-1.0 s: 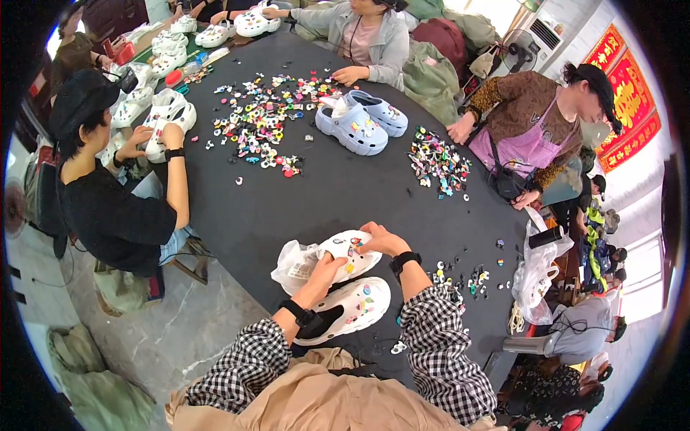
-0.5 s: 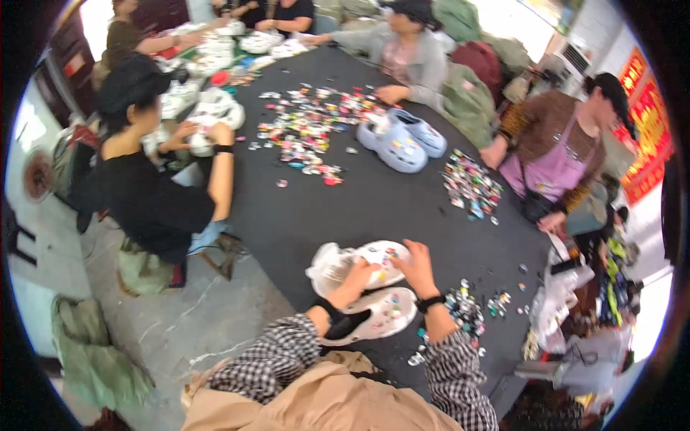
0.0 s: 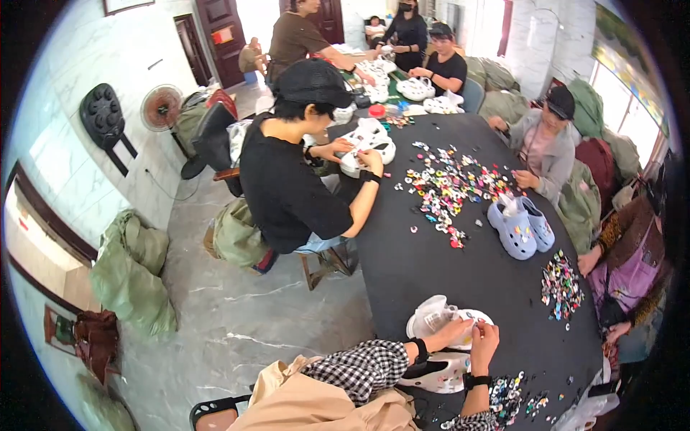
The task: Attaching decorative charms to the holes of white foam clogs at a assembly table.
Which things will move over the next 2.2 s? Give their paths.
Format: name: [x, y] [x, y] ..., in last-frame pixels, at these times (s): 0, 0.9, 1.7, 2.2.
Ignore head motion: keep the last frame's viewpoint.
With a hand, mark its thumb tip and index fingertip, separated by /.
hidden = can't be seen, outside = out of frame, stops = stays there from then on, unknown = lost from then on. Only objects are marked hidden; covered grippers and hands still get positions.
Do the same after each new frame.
left hand: [470, 323]/[473, 324] [464, 330]/[463, 326] [459, 321]/[457, 325] [448, 337]/[444, 332]
right hand: [477, 330]/[479, 327] [478, 331]/[480, 323] outside outside

